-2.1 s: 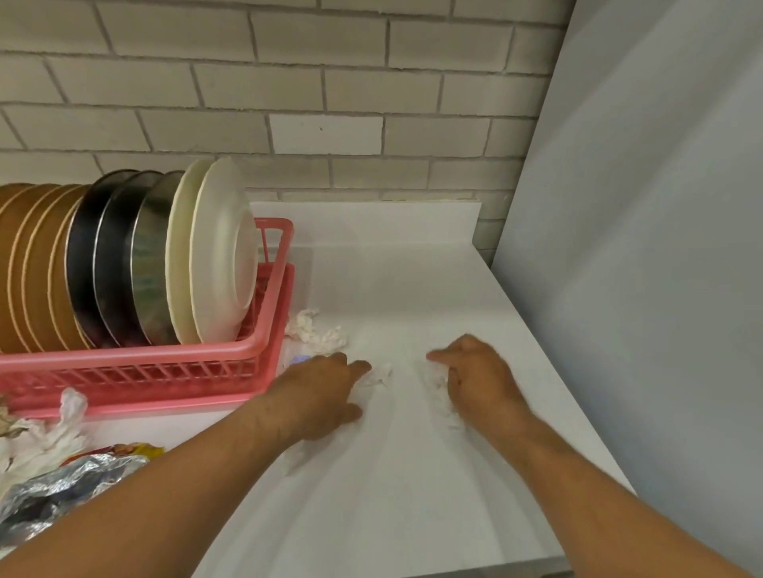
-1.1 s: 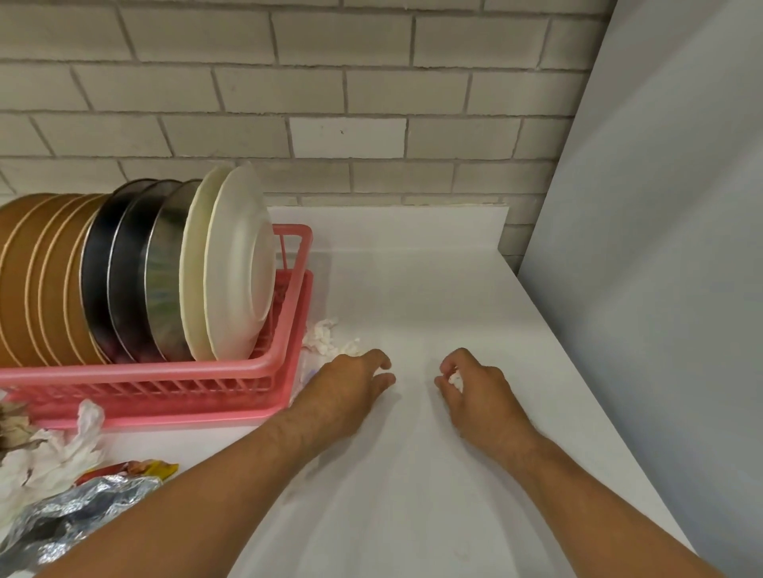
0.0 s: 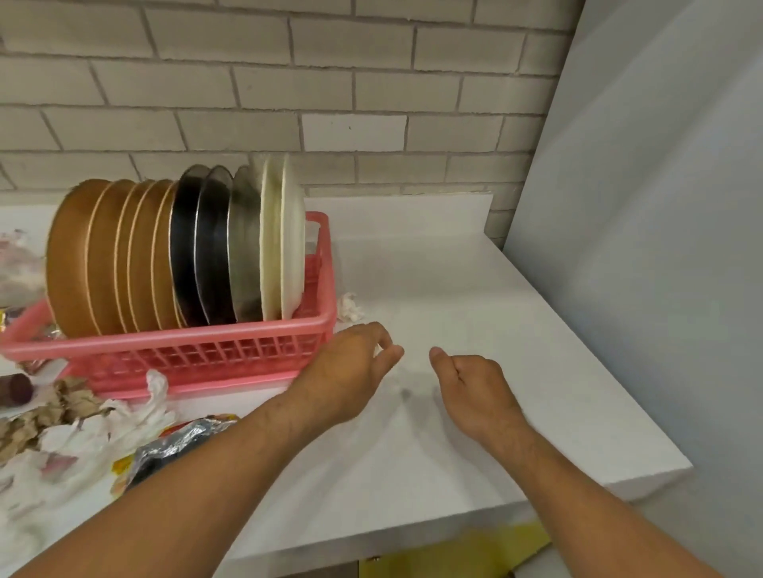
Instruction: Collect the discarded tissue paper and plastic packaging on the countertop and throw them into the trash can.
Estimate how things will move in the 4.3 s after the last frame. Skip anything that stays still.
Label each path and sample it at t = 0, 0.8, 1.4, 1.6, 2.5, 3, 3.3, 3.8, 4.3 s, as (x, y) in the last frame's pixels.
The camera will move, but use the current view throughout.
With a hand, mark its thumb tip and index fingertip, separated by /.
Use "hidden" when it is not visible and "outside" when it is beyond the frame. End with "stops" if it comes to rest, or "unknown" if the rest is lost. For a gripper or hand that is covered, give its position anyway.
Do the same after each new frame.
left hand: (401, 342)/(393, 350) outside outside outside outside outside outside (282, 467)/(300, 440) (392, 370)/(392, 354)
right hand: (437, 345)/(458, 395) outside outside outside outside outside outside (364, 480)/(369, 461) (427, 376)/(425, 367)

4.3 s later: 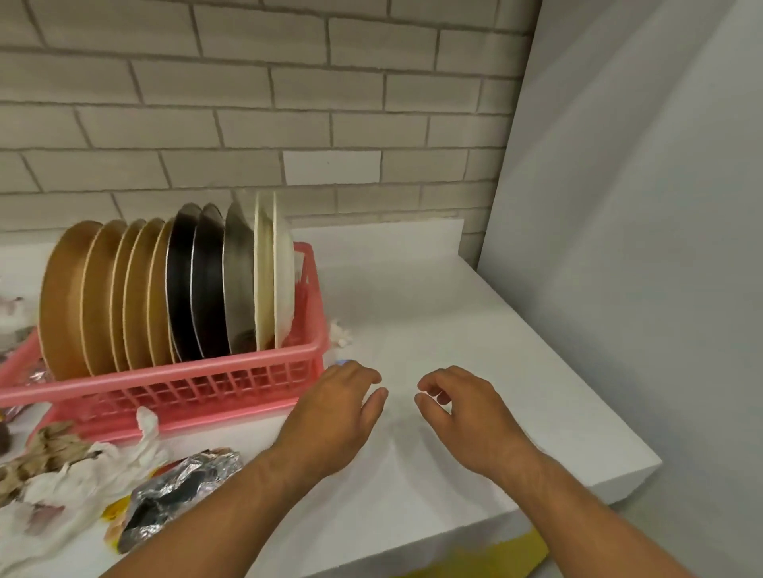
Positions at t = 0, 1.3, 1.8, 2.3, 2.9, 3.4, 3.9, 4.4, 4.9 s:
small crumpled white tissue: (340, 334) (374, 282) hidden hidden hidden hidden hidden hidden outside
small blue plastic scrap: (341, 362) (342, 363) (411, 354) hidden hidden hidden hidden hidden outside
crumpled white tissue clump: (341, 411) (341, 411) (341, 411) (345, 413) (362, 434) outside outside outside hidden
left hand: (385, 387)/(383, 372) (374, 283)/(376, 259) (386, 318)/(380, 325) (355, 336)/(330, 370) (231, 405)/(240, 408) outside outside outside outside
right hand: (418, 390)/(415, 383) (345, 362)/(334, 352) (410, 354)/(401, 360) (330, 430)/(354, 399) (354, 447)/(343, 437) (295, 560)/outside outside outside outside

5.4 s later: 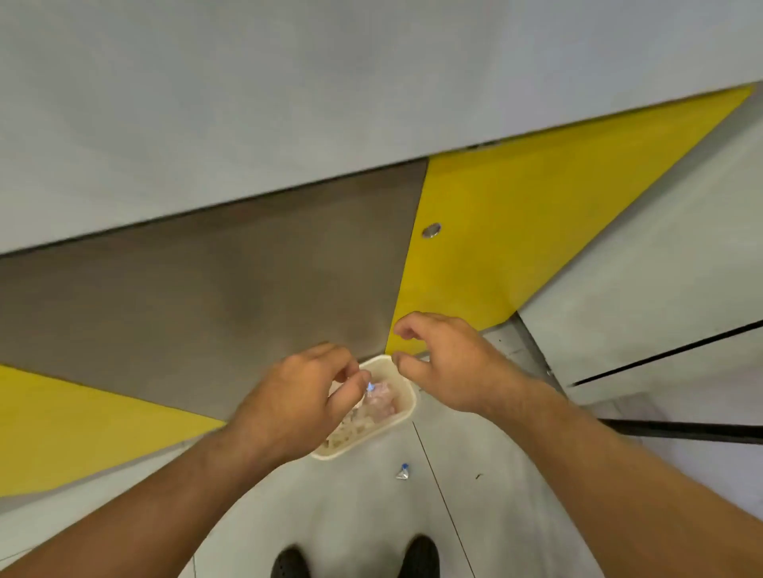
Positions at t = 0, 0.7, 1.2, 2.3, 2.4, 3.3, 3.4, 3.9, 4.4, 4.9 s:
yellow and silver foil snack wrapper: outside outside outside outside outside outside outside outside hidden (444, 272)

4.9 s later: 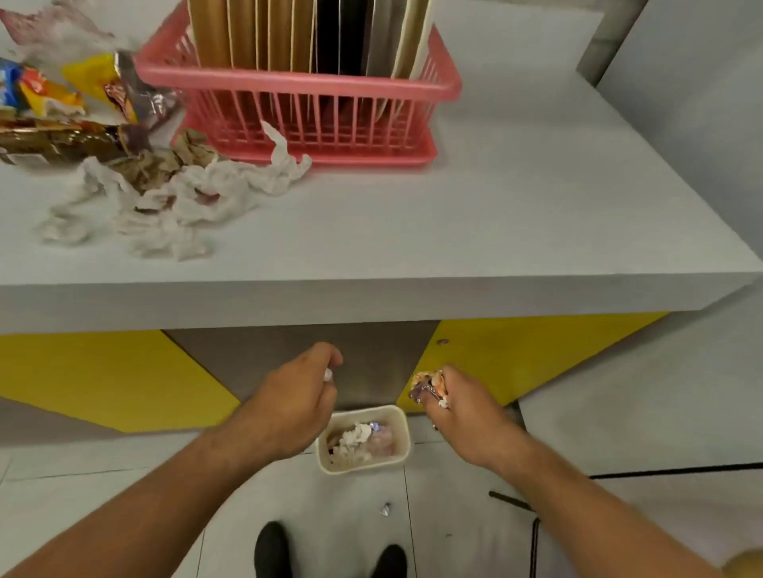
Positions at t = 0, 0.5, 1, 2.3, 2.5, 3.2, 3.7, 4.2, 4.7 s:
yellow and silver foil snack wrapper: (429, 387) (393, 436) (344, 436) (360, 433) stops
twisted white tissue strip: (280, 164) (280, 164) (280, 164) (280, 164) (280, 164) (280, 164) (281, 149) (315, 174) (312, 176)
long crumpled white tissue: (209, 191) (209, 191) (209, 191) (209, 191) (209, 191) (209, 191) (209, 191) (209, 191) (225, 202)
left hand: (334, 370)/(343, 356) (332, 449)/(334, 436) (330, 454)/(333, 440) (305, 442)/(323, 412) (277, 415)/(307, 374) (201, 241)/(241, 222) (82, 127)/(134, 134) (142, 106)/(174, 112) (217, 197)/(214, 197)
right hand: (420, 390)/(435, 395) (389, 435)/(396, 442) (334, 446)/(344, 426) (357, 423)/(367, 394) (340, 397)/(358, 358) (304, 237)/(310, 213) (262, 169)/(263, 151) (307, 170)/(320, 181) (331, 209)/(331, 191)

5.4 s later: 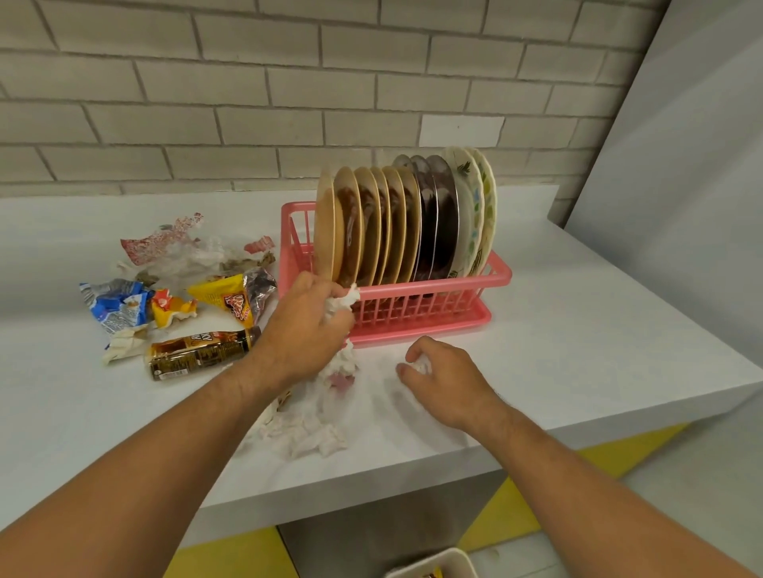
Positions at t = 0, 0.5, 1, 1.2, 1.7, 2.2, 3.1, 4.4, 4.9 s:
long crumpled white tissue: (341, 328) (320, 317) (293, 310) (281, 289) (284, 307) hidden hidden hidden hidden
torn white tissue shred: hidden (333, 364) (335, 359) (347, 348) (378, 342) (425, 358) (537, 569) outside outside
pink paper scrap: (341, 381) (334, 389) (334, 389) (344, 394) (360, 386) stops
left hand: (348, 300)/(351, 285) (313, 277)/(328, 255) (277, 295)/(302, 267) (297, 294)/(284, 287) (303, 283)/(306, 303) (356, 311)/(353, 353) (477, 547)/outside outside/(452, 564) (564, 490)/(535, 467)
right hand: (405, 363)/(406, 359) (355, 354)/(354, 340) (339, 358)/(347, 353) (345, 348)/(356, 350) (380, 325)/(370, 317) (406, 356)/(405, 340) (511, 550)/outside outside/(469, 557) (586, 471)/(574, 449)

